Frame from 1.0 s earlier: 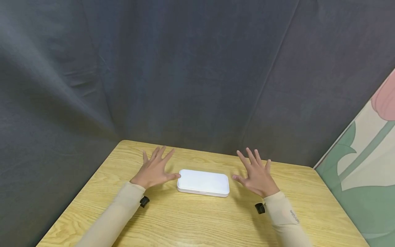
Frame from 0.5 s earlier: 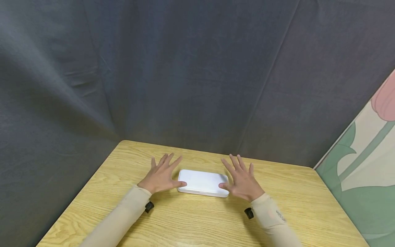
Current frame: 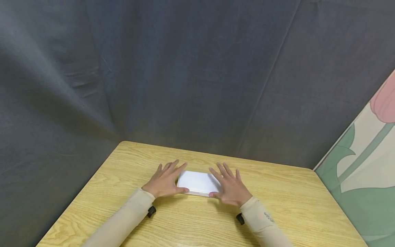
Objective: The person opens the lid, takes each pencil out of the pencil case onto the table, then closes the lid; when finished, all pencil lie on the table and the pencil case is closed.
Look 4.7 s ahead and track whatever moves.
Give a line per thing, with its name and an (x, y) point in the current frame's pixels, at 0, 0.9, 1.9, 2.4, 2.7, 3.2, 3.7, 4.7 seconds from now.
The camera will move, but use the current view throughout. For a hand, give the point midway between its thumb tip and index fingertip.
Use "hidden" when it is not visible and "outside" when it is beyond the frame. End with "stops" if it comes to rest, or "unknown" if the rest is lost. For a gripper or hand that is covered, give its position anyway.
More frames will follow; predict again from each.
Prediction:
white pencil case lid: (201, 183) (201, 183) (200, 182) (200, 183) (200, 183) (204, 180) (205, 172) (205, 163)
right hand: (214, 181) (208, 184) (208, 185) (210, 186) (210, 187) (226, 183) (229, 172) (233, 168)

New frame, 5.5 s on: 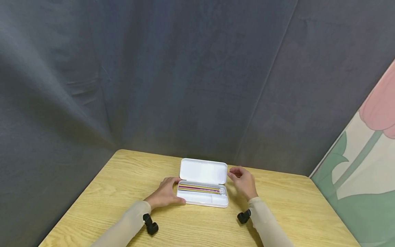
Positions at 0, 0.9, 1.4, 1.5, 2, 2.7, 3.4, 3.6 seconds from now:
right hand: (233, 172) (212, 191) (214, 189) (214, 189) (213, 189) (214, 190) (216, 181) (221, 178)

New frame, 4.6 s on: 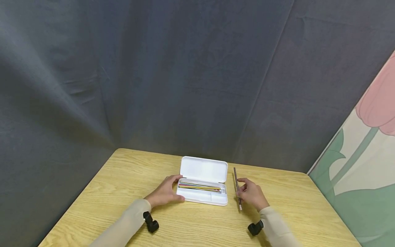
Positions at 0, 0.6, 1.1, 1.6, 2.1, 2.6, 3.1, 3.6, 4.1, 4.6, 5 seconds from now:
right hand: (241, 187) (235, 190) (235, 190) (235, 190) (240, 180) (235, 174) (222, 171) (209, 179) (205, 186) stops

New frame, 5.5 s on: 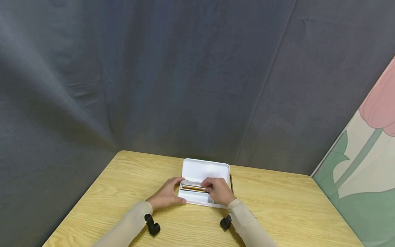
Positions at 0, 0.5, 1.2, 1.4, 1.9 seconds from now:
yellow pencil: (200, 189) (210, 174) (240, 174) (246, 180) (241, 192)
right hand: (208, 188) (216, 175) (244, 170) (250, 174) (247, 184)

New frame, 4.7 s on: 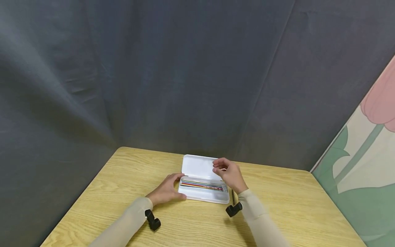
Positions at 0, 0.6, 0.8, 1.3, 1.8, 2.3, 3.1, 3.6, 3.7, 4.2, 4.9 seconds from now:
black pencil with silver end: hidden hidden hidden hidden (197, 186) (198, 187) (205, 173) (216, 169) (221, 166) (250, 165) (248, 184)
right hand: (218, 167) (202, 184) (203, 185) (206, 186) (205, 187) (206, 188) (210, 175) (219, 165) (225, 163) (254, 159) (252, 178)

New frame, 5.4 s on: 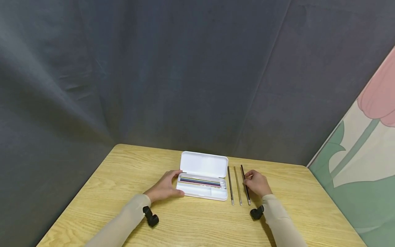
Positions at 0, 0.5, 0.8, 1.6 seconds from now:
right hand: (249, 179) (249, 181) (249, 180) (233, 155)

